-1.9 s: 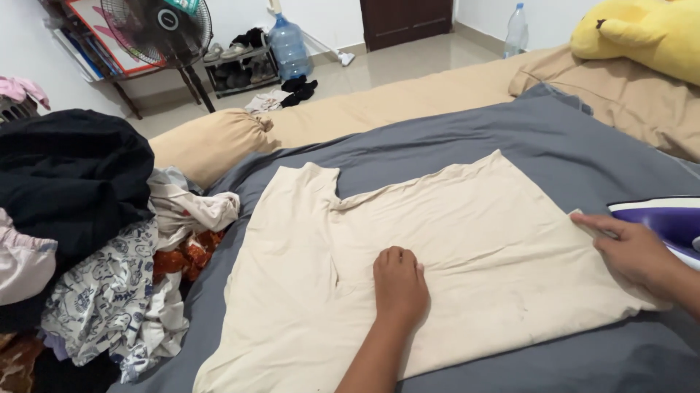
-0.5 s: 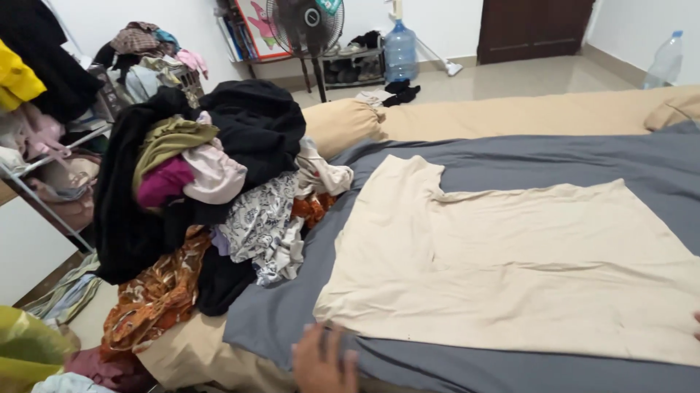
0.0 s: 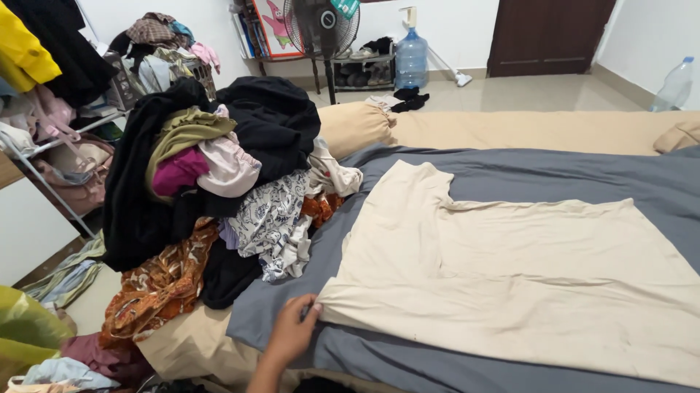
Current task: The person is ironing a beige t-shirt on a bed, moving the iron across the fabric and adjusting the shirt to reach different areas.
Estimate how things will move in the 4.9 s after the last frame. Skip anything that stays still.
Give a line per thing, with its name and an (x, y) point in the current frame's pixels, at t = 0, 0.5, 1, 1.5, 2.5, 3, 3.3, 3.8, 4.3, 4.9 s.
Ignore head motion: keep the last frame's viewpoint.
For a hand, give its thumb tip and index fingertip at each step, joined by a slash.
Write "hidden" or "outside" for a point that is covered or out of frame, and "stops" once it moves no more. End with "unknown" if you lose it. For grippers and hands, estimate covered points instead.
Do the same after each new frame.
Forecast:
beige t-shirt: (503, 274) (504, 271) (505, 275) (507, 277) (500, 280) (504, 282) (504, 282) (488, 276) (479, 274) (477, 273)
left hand: (317, 308)/(319, 302) (334, 331)/(322, 306) (312, 327)/(315, 314) (317, 333)/(316, 323) (324, 332)/(320, 313) (338, 250)/(341, 244) (378, 220)/(374, 220) (373, 232)/(369, 224) (371, 231)/(371, 223) (371, 208)/(371, 209)

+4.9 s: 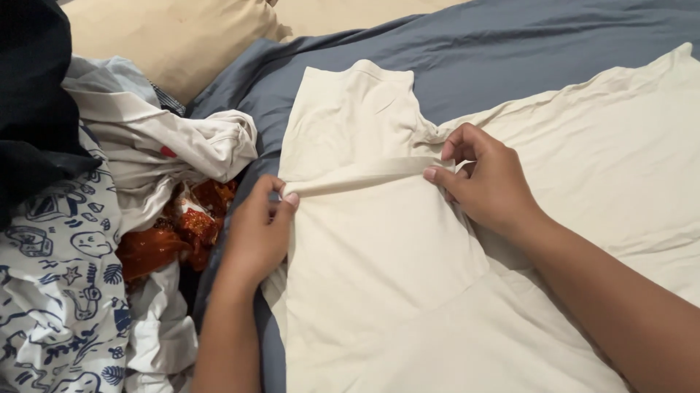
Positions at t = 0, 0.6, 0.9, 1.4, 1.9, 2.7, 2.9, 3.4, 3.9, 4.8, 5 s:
beige t-shirt: (514, 273) (525, 268) (539, 274) (600, 307) (595, 307) (539, 280) (527, 274) (506, 264) (518, 261) (546, 276) (537, 285)
left hand: (290, 199)/(289, 197) (256, 252)/(273, 252) outside/(272, 386) outside outside/(250, 386) unknown
right hand: (434, 174)/(445, 157) (544, 304)/(526, 250) outside outside/(684, 328) outside outside outside outside (557, 316)/(553, 295) (490, 298)/(520, 286) (505, 288)/(519, 260)

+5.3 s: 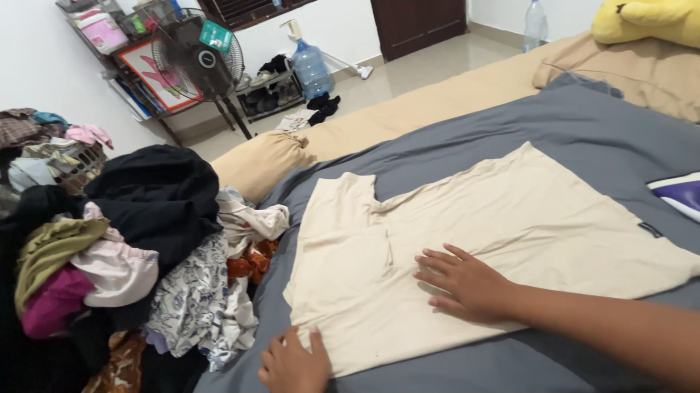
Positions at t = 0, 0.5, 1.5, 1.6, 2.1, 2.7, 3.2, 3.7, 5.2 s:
beige t-shirt: (437, 262) (433, 257) (431, 254) (430, 257) (434, 245) (432, 248) (435, 248) (430, 251) (430, 251)
left hand: (313, 331)/(296, 331) (308, 323)/(293, 328) (456, 276)/(445, 249) (452, 279)/(434, 257) (440, 268)/(402, 255) (439, 253)/(431, 257) (428, 250)/(424, 250) (515, 280)/(505, 252) (434, 322)/(405, 294)
right hand: (431, 303)/(416, 274) (583, 253)/(577, 219) (578, 219)/(561, 204) (575, 214)/(568, 206) (592, 193)/(595, 189) (496, 291)/(474, 261) (566, 246)/(568, 211) (520, 301)/(503, 271) (686, 230)/(698, 203)

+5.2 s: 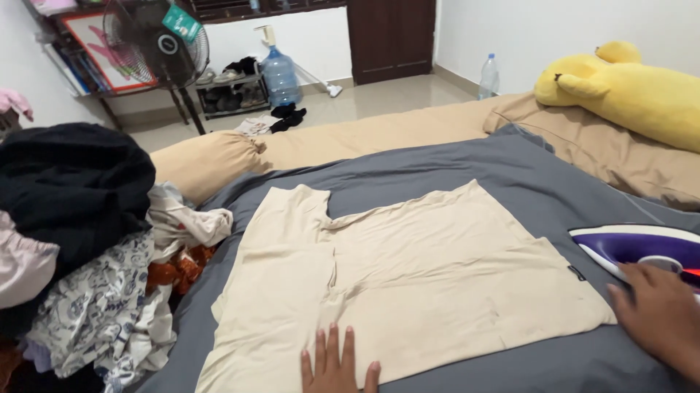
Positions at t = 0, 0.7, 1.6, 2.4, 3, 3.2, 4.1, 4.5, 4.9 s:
purple and white iron: (654, 258) (554, 289) (512, 300) (504, 306) (526, 293) (491, 293) (502, 280) (499, 276) (512, 280)
left hand: (376, 364)/(349, 331) (361, 372)/(330, 343) (347, 369)/(333, 349) (348, 369)/(336, 352) (352, 368)/(337, 352) (350, 367)/(336, 351) (354, 367)/(339, 352) (354, 368)/(338, 353) (360, 364)/(344, 351)
right hand: (613, 288)/(623, 264) (547, 253)/(564, 256) (480, 282)/(509, 280) (462, 300)/(496, 287) (488, 277)/(518, 271) (456, 281)/(489, 273) (464, 266)/(500, 264) (460, 263)/(498, 261) (477, 252)/(511, 255)

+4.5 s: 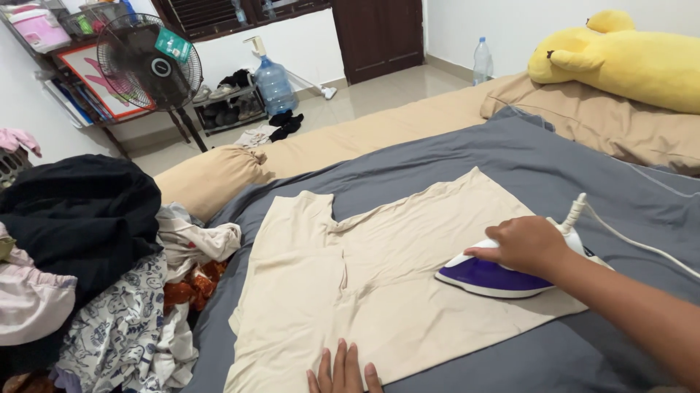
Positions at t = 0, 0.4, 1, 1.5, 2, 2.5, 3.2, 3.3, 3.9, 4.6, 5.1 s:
purple and white iron: (507, 264) (531, 262) (468, 298) (461, 291) (455, 316) (427, 298) (411, 289) (410, 289) (424, 325) (424, 329) (405, 335)
left hand: (372, 363)/(355, 350) (378, 359)/(361, 347) (371, 365)/(358, 348) (373, 362)/(359, 349) (367, 369)/(354, 348) (366, 371)/(351, 349) (370, 382)/(344, 357) (369, 381)/(345, 357) outside/(337, 362) (235, 337)/(222, 349) (245, 345)/(247, 352)
right hand: (469, 252)/(507, 247) (485, 240)/(519, 240) (431, 289)/(463, 273) (419, 274)/(453, 273) (416, 307)/(448, 290) (388, 283)/(425, 278) (373, 274)/(409, 267) (369, 274)/(409, 270) (384, 319)/(416, 304) (391, 340)/(419, 307) (379, 349)/(404, 314)

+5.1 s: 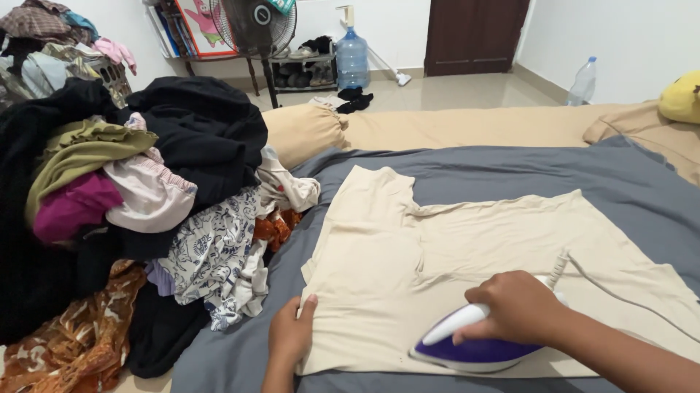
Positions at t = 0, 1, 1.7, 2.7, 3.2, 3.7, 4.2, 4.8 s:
purple and white iron: (487, 335) (461, 320) (447, 325) (428, 340) (429, 335) (428, 342) (416, 324) (401, 325)
left hand: (312, 300)/(308, 307) (312, 301)/(312, 312) (311, 306)/(310, 327) (297, 343)/(304, 350) (291, 319)/(300, 350) (322, 292)/(319, 296) (312, 284)/(315, 287) (311, 350)/(301, 363)
right hand: (456, 341)/(488, 314) (421, 315)/(455, 294) (405, 325)/(440, 304) (391, 345)/(426, 317) (387, 334)/(429, 314) (391, 339)/(429, 318) (376, 325)/(414, 300) (365, 326)/(400, 301)

